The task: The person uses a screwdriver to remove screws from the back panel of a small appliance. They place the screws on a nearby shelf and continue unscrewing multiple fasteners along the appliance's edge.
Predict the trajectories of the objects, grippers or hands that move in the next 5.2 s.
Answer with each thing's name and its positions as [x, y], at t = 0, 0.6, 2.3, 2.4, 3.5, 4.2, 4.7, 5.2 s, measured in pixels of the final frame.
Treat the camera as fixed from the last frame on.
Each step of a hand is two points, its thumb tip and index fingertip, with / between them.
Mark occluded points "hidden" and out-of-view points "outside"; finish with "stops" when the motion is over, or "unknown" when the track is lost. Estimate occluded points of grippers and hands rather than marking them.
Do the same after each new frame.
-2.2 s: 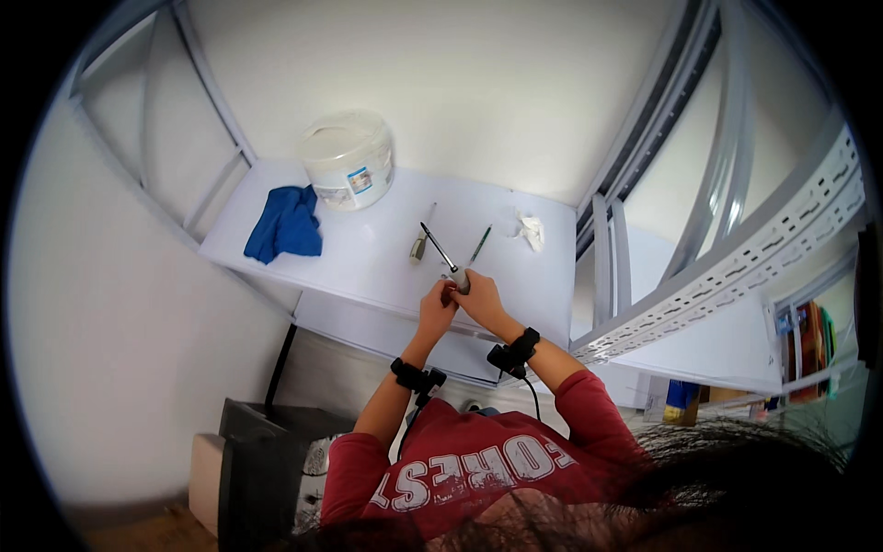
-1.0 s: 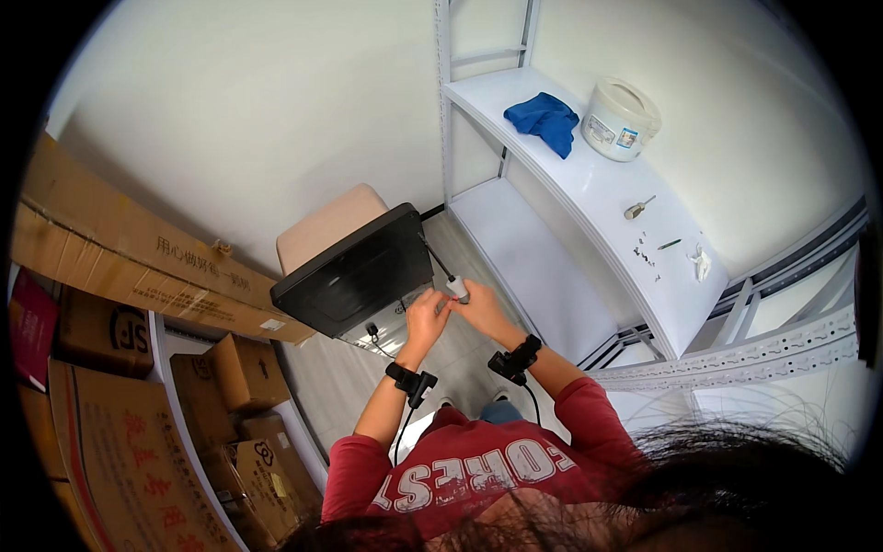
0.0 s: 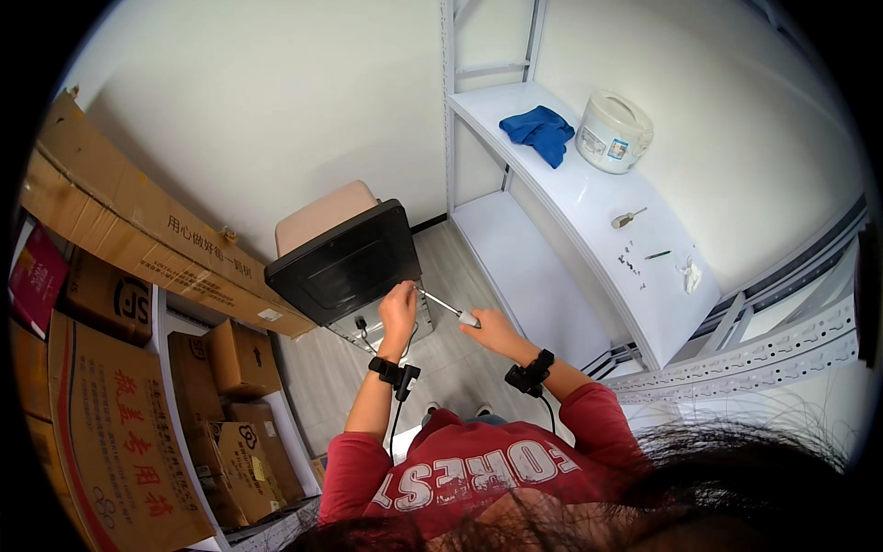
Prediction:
screwdriver with grey and white handle: [461, 315] [470, 319] [477, 337] [476, 336] [441, 335] stops
left hand: [414, 290]/[413, 286] [423, 295]/[422, 293] [435, 314]/[434, 308] [435, 314]/[433, 307] [436, 328]/[440, 328] stops
right hand: [460, 328]/[474, 326] [471, 333]/[482, 329] [480, 350]/[491, 346] [479, 349]/[491, 345] [442, 351]/[448, 343] [444, 349]/[448, 342] [443, 343]/[448, 335] [442, 339]/[446, 332]

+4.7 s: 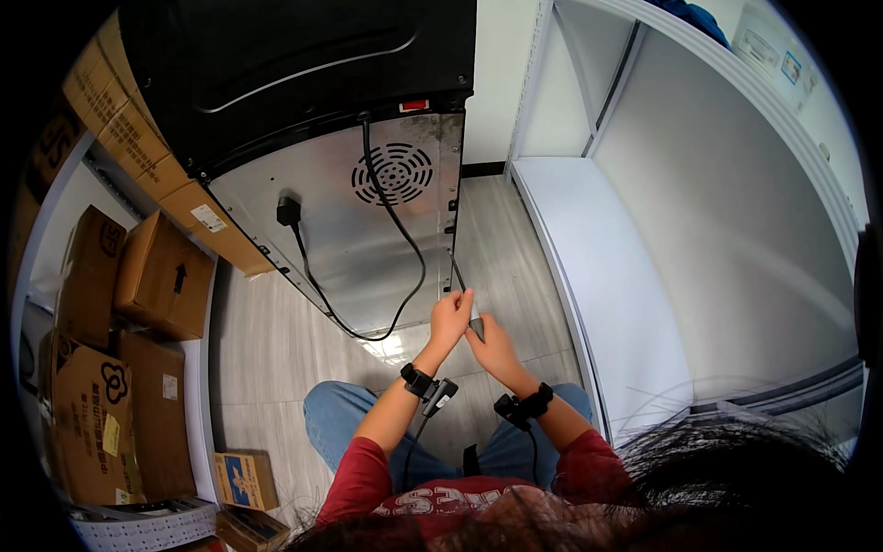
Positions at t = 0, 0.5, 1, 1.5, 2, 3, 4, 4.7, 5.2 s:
screwdriver with grey and white handle: [472, 309] [467, 299] [470, 300] [471, 292] stops
left hand: [470, 290]/[462, 308] [461, 287]/[460, 295] [462, 306]/[474, 286] [470, 310]/[480, 292] [470, 306]/[478, 286] [471, 307]/[480, 287] [475, 315]/[484, 293] stops
right hand: [466, 329]/[478, 317] [466, 321]/[475, 310] [468, 323]/[481, 303] [473, 327]/[488, 311] [469, 323]/[488, 306] [479, 328]/[495, 309] stops

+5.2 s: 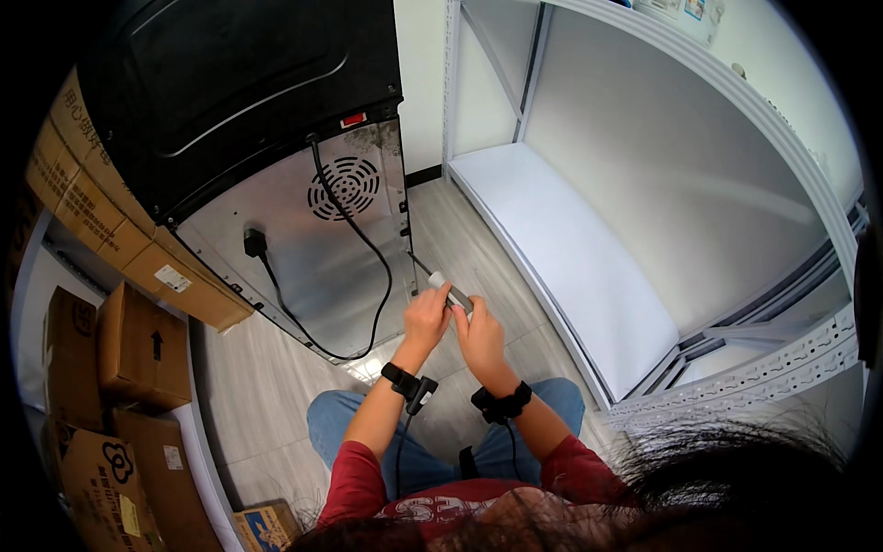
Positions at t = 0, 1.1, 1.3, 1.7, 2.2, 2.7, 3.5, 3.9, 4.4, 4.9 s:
screwdriver with grey and white handle: [436, 279] [434, 283] [436, 282] [431, 282] [433, 287] [436, 289] [449, 299] [451, 298] [435, 295] [434, 286]
left hand: [449, 304]/[449, 282] [442, 308]/[448, 285] [446, 309]/[449, 285] [442, 308]/[445, 285] [439, 313]/[442, 289] [444, 314]/[448, 293] [436, 309]/[432, 283] [407, 300]/[400, 263] [405, 299]/[402, 265] [416, 313]/[409, 295]
right hand: [456, 314]/[468, 297] [451, 315]/[463, 298] [453, 315]/[462, 302] [449, 317]/[461, 299] [444, 321]/[455, 305] [449, 319]/[461, 311] [445, 335]/[455, 319] [429, 293]/[438, 275] [414, 282]/[423, 266] [414, 287]/[427, 275]

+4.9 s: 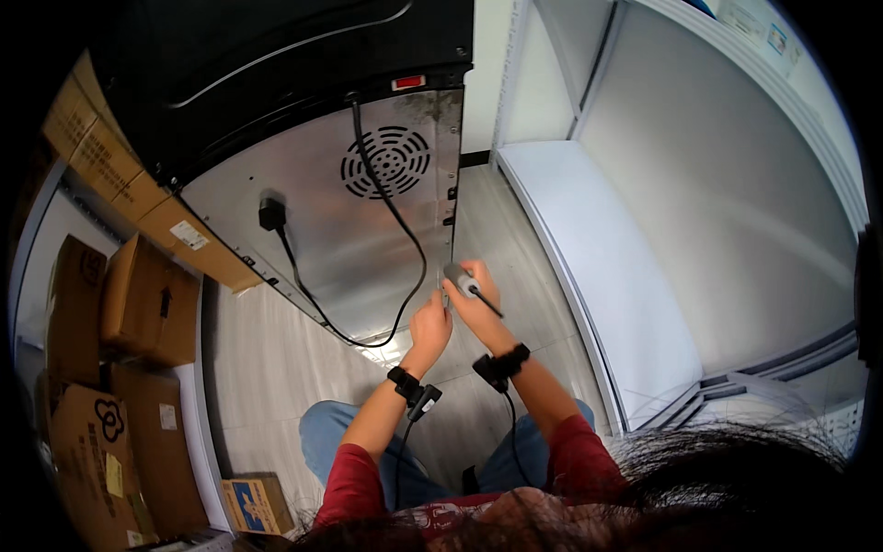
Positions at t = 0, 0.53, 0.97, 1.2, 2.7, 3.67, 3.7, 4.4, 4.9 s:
screwdriver with grey and white handle: [469, 286] [441, 367] [424, 379] [411, 369] [409, 377] [361, 373] [360, 373] [342, 364] [341, 363]
left hand: [444, 310]/[439, 289] [410, 351]/[416, 347] [384, 344]/[388, 341] [356, 327]/[361, 330] [370, 326]/[378, 331] [340, 332]/[349, 334] [340, 332]/[349, 334] [329, 319]/[338, 321] [332, 318]/[340, 319]
right hand: [447, 283]/[463, 271] [431, 385]/[441, 364] [425, 396]/[429, 380] [414, 395]/[421, 378] [414, 400]/[424, 388] [360, 396]/[377, 388] [358, 397]/[375, 389] [340, 385]/[359, 382] [336, 385]/[356, 383]

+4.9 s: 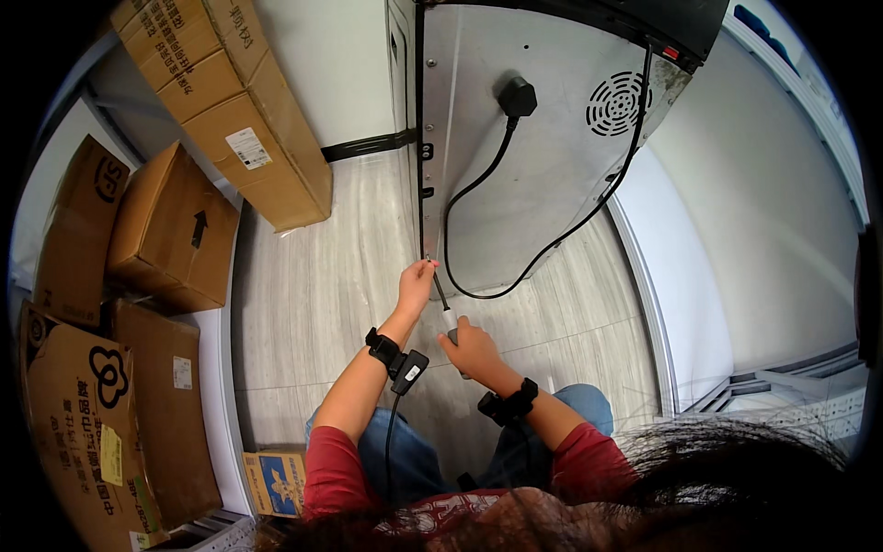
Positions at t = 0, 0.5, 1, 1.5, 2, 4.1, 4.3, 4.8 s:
screwdriver with grey and white handle: [447, 312] [449, 306] [450, 303] [460, 298] [444, 307] [455, 305] stops
left hand: [431, 261]/[438, 264] [442, 280]/[442, 293] [448, 287]/[449, 302] [452, 306]/[453, 292] [445, 327]/[456, 311] [452, 316]/[465, 296] [451, 316]/[463, 296] [444, 309]/[457, 293]
right hand: [440, 336]/[460, 336] [445, 337]/[461, 319] [460, 343]/[471, 315] [470, 333]/[485, 305] [445, 345]/[461, 325] [455, 339]/[472, 325] [456, 340]/[474, 330] [461, 335]/[479, 321]

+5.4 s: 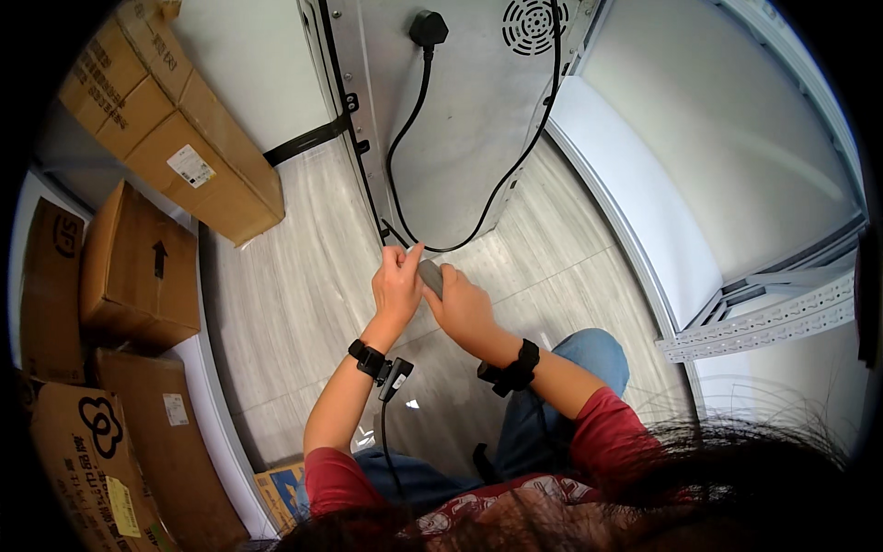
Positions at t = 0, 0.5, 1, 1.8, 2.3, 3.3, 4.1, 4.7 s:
screwdriver with grey and white handle: [419, 259] [419, 264] [420, 261] [419, 257] [423, 263] [433, 272] [441, 279] [437, 286]
left hand: [414, 273]/[422, 249] [413, 276]/[422, 257] [416, 271]/[423, 251] [415, 270]/[422, 250] [423, 277]/[430, 260] [414, 272]/[415, 273] [386, 254]/[395, 249] [374, 253]/[382, 248]
right hand: [427, 296]/[442, 277] [433, 297]/[441, 279] [430, 294]/[437, 266] [433, 286]/[447, 273] [436, 288]/[452, 290] [455, 302]/[464, 287] [466, 309]/[476, 295] [464, 315]/[471, 298]

